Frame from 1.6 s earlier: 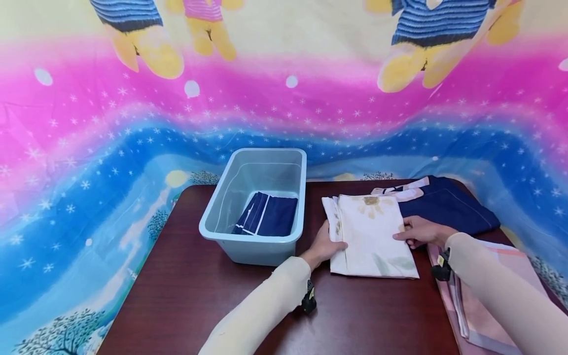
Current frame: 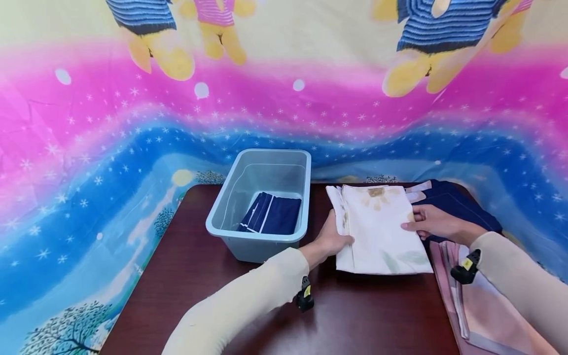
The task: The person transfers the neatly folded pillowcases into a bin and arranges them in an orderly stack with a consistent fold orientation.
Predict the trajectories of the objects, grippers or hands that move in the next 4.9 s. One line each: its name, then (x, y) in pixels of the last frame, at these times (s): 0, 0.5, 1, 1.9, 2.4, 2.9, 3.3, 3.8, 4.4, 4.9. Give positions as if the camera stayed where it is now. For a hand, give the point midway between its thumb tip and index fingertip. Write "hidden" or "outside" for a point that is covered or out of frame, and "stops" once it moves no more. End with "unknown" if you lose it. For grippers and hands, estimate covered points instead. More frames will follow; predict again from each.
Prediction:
white floral folded pillowcase: (380, 228) (381, 226) (381, 224) (380, 210) (371, 205) (360, 202) (354, 199) (340, 191) (317, 188) (301, 187)
left hand: (352, 225) (353, 225) (352, 222) (351, 204) (341, 197) (330, 192) (325, 187) (313, 177) (292, 173) (278, 170)
right hand: (405, 224) (411, 223) (411, 221) (413, 206) (401, 195) (393, 196) (389, 192) (379, 190) (355, 183) (341, 183)

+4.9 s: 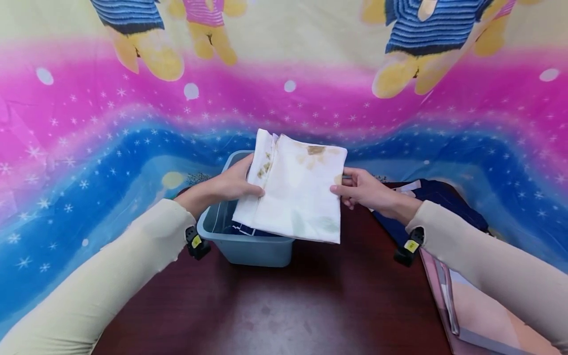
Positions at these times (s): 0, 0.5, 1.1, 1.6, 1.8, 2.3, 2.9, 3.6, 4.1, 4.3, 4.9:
white floral folded pillowcase: (293, 188) (282, 185) (269, 183) (259, 183) (257, 179) (256, 186) (256, 193) (256, 197) (257, 200) stops
left hand: (269, 171) (258, 171) (246, 169) (238, 170) (236, 167) (234, 173) (235, 179) (233, 184) (233, 187) stops
right hand: (333, 184) (321, 180) (305, 179) (294, 177) (292, 173) (287, 182) (290, 188) (286, 193) stops

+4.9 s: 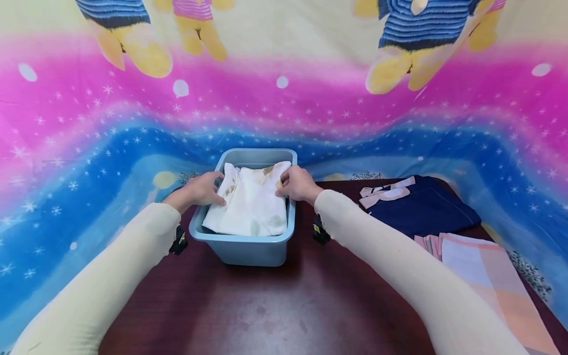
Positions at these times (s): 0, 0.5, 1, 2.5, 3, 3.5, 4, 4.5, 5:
white floral folded pillowcase: (249, 201) (256, 214) stops
left hand: (227, 190) (230, 195) (231, 194) (237, 187) (246, 189) (258, 184) (273, 182) (291, 185) (308, 191)
right hand: (278, 189) (277, 189) (278, 190) (282, 185) (294, 187) (307, 192) (322, 194) (335, 194) (359, 195)

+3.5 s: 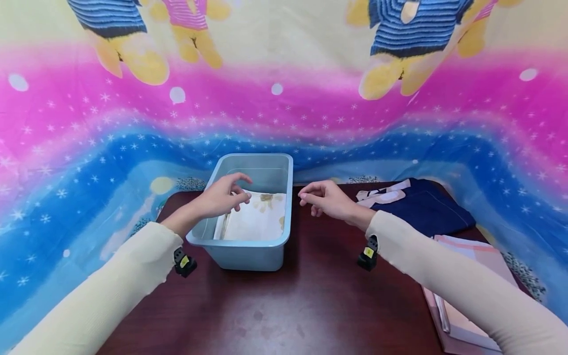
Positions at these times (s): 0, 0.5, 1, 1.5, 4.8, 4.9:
navy folded pillowcase with pink patterned edge: (416, 207) (416, 207) (416, 207) (416, 207) hidden (402, 209)
left hand: (254, 189) (269, 187) (287, 190) (303, 195) (349, 249) (349, 249)
right hand: (303, 196) (318, 198) (331, 198) (354, 198) unknown

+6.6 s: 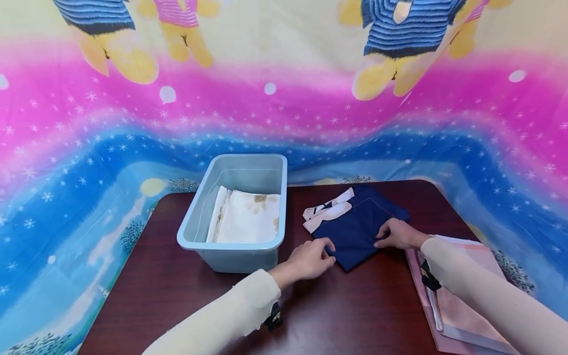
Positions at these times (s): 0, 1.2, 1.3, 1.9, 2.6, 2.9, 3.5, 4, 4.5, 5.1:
navy folded pillowcase with pink patterned edge: (355, 225) (352, 231) (353, 232) (349, 246) (351, 253) stops
left hand: (337, 255) (319, 232) (318, 232) (318, 240) (328, 250) (321, 239) stops
right hand: (378, 245) (383, 233) (385, 232) (374, 236) (374, 243) (374, 244) (375, 240) (374, 244) stops

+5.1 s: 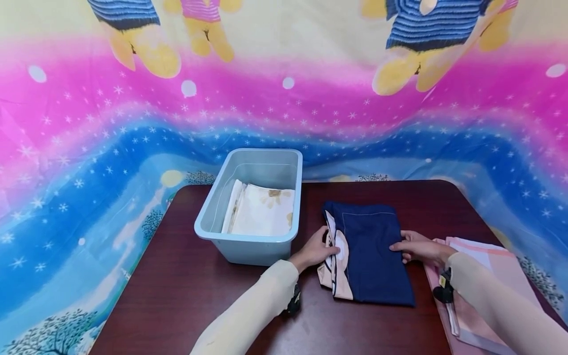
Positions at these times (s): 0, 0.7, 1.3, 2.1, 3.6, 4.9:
navy folded pillowcase with pink patterned edge: (367, 252) (365, 251) (367, 249) (373, 245) (380, 227) (354, 217)
left hand: (338, 237) (338, 236) (338, 236) (342, 231) (353, 213) (321, 200)
right hand: (391, 244) (392, 240) (395, 232) (401, 231) (410, 207) (387, 195)

